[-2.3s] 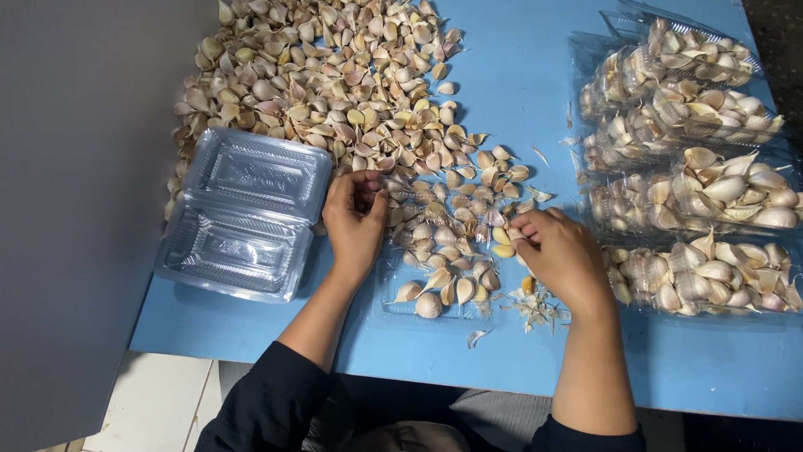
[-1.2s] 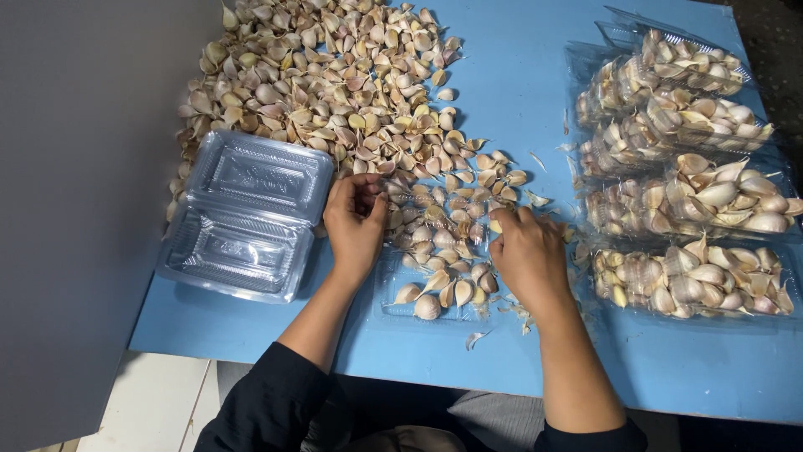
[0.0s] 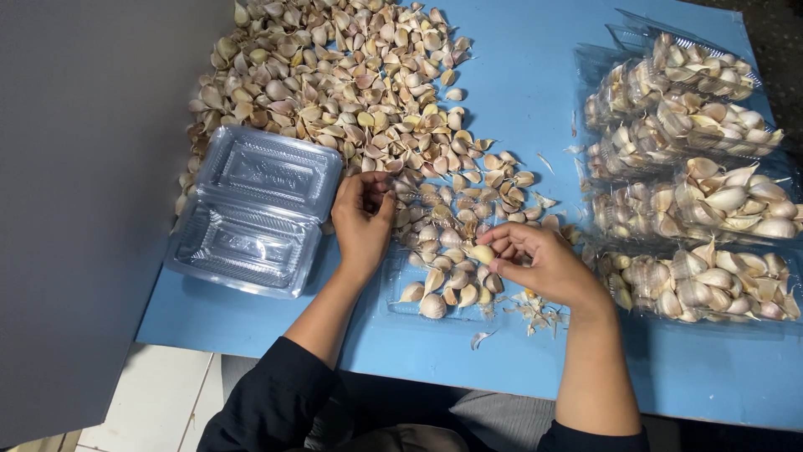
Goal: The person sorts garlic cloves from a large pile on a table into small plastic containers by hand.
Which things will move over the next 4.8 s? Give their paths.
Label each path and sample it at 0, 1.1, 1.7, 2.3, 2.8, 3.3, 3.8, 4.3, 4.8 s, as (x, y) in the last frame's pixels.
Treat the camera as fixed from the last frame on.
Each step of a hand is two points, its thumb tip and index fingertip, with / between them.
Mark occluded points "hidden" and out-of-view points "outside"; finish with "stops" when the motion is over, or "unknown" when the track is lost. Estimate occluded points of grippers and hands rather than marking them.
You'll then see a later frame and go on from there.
yellow garlic clove: (482, 254) (438, 286) (438, 286) (438, 286) (438, 286) (438, 286) (410, 287) (426, 291) (426, 291)
white garlic clove: hidden hidden (499, 231) (504, 229) (492, 238) (475, 276) stops
right hand: (492, 267)/(480, 243) (514, 233)/(505, 215) (497, 248)/(495, 227) (512, 234)/(512, 228) (511, 239)/(502, 228) (484, 271)/(477, 257) (419, 286)/(409, 279) (535, 267)/(558, 240) (533, 247)/(526, 217)

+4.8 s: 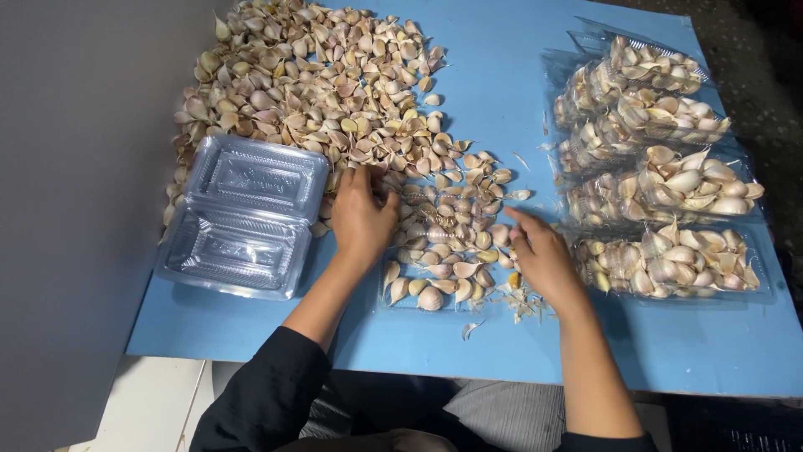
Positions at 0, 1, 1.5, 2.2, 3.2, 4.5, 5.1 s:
cream garlic clove: hidden (507, 234) (476, 246) (453, 278) (433, 287) stops
yellow garlic clove: hidden hidden hidden hidden (484, 253) (503, 242) (472, 261)
right hand: (513, 237)/(506, 209) (500, 241)/(492, 218) (484, 247)/(479, 233) (455, 274)/(451, 270) (492, 270)/(484, 244) (505, 239)/(505, 222) (483, 266)/(477, 252)

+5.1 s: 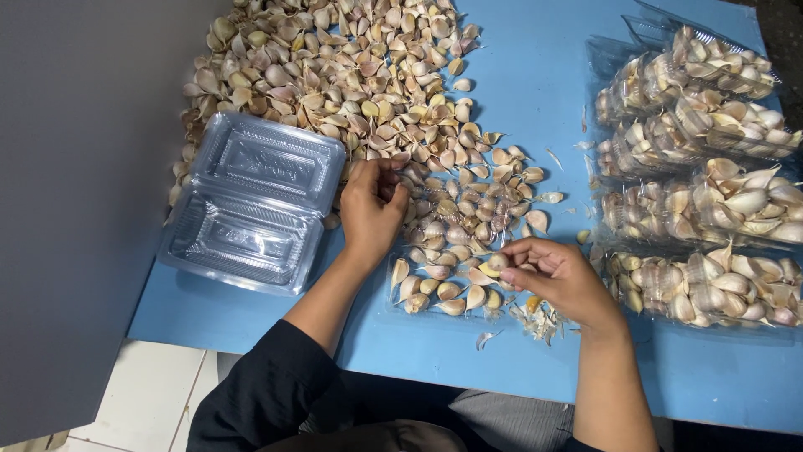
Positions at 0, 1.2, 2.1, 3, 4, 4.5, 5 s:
yellow garlic clove: (493, 267) (455, 271) stops
pale pink garlic clove: hidden (545, 293) (535, 265) (418, 274) hidden hidden hidden
tan garlic clove: hidden hidden hidden (530, 249) (529, 247) (521, 232) (522, 244)
right hand: (505, 275)/(500, 259) (547, 292)/(552, 271) (533, 275)/(535, 257) (429, 292)/(425, 264) (535, 258)/(531, 239) (530, 244)/(523, 230) (528, 252)/(529, 242)

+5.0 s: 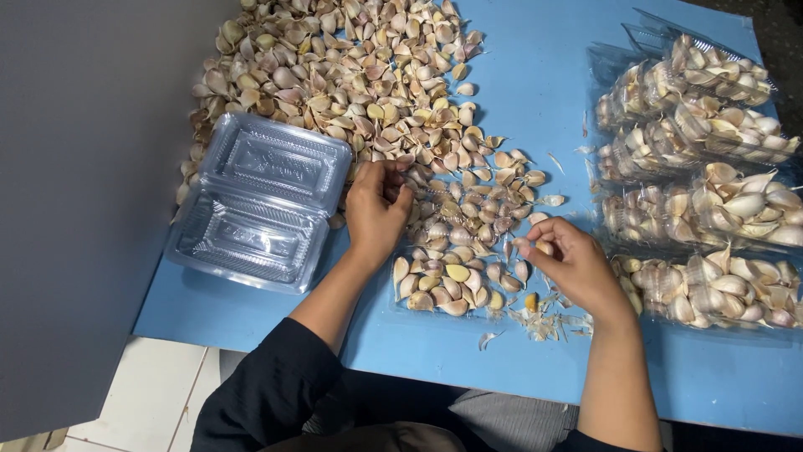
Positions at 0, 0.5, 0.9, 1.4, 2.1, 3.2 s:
tan garlic clove: (524, 246) (501, 275) (473, 284) stops
pinkish white garlic clove: (540, 220) (540, 220) (540, 220) (540, 220) (538, 239) (522, 267)
right hand: (530, 254)/(530, 244) (499, 286)/(485, 271) (497, 287)/(493, 276) (551, 236)/(554, 216) (535, 244)/(539, 235) (510, 281)/(506, 261)

